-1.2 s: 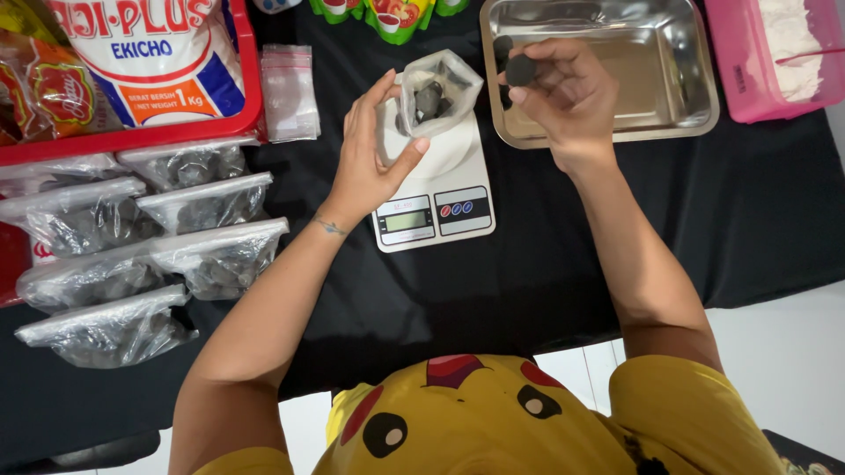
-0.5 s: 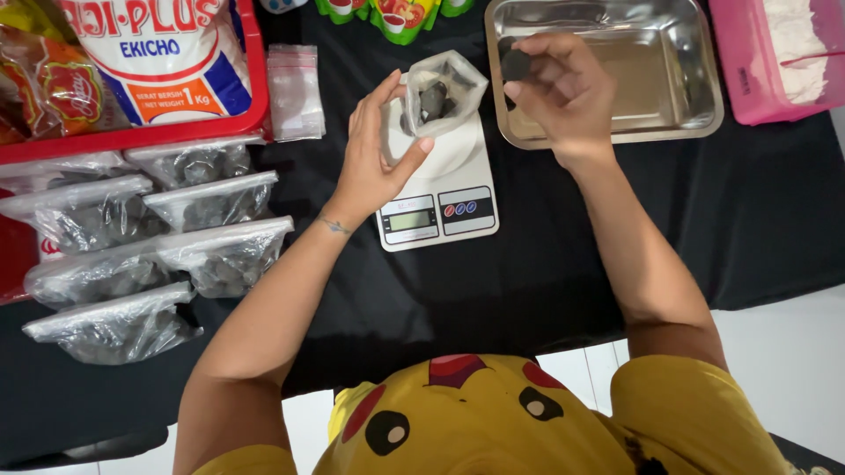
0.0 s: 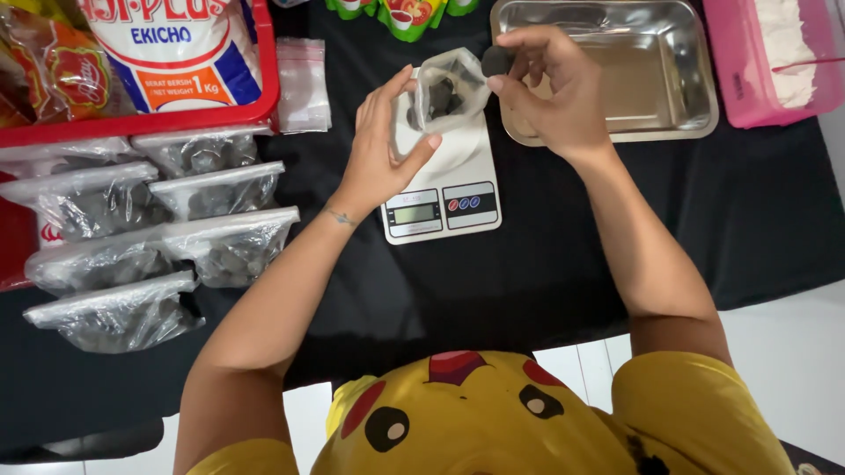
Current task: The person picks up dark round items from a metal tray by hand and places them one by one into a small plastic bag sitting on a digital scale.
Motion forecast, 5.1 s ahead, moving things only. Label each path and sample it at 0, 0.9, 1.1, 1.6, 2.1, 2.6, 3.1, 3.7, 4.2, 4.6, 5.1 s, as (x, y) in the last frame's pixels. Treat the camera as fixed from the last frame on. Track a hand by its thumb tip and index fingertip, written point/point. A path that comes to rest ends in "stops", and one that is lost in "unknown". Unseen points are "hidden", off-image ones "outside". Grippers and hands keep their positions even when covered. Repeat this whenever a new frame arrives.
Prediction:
dark round ball: (496, 62) (435, 91) (432, 91) (430, 91) (434, 94) hidden hidden hidden (438, 97) stops
right hand: (491, 77)/(502, 42) (439, 105)/(436, 79) (435, 106)/(430, 79) (428, 108)/(430, 86) (420, 106)/(419, 100) (426, 103)/(417, 102) (424, 103)/(423, 100) (426, 101)/(431, 109) (439, 69)/(436, 68) (545, 23)/(548, 22) (584, 18)/(581, 11)

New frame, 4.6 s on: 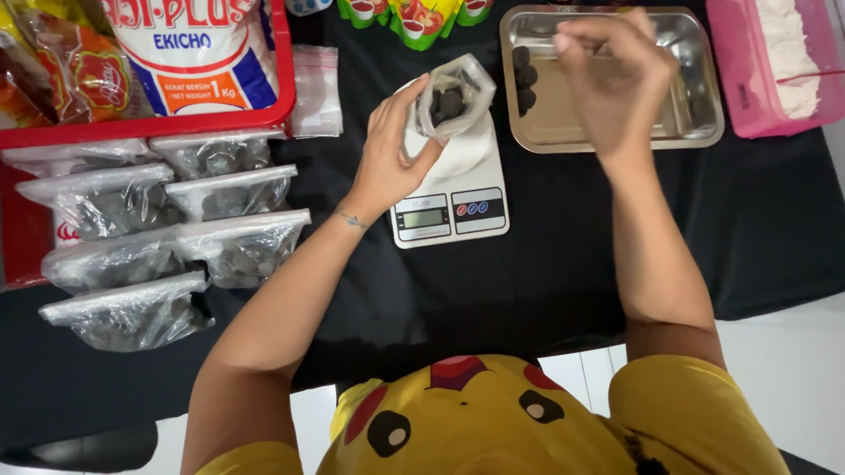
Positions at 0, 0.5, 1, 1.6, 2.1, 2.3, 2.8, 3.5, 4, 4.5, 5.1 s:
dark round ball: (522, 57) (522, 57) (522, 57) (522, 57) (526, 42) (530, 26) (527, 30) (541, 47) (536, 49) (534, 59) (535, 59)
right hand: (557, 33)/(560, 32) (593, 28)/(590, 22) (527, 50)/(534, 39) (520, 59)/(523, 47) (524, 45)/(528, 33) (527, 34)/(529, 13) (514, 47)/(529, 19) (527, 58)/(552, 26) (522, 61)/(541, 35) (511, 62)/(544, 52) (509, 63)/(548, 54)

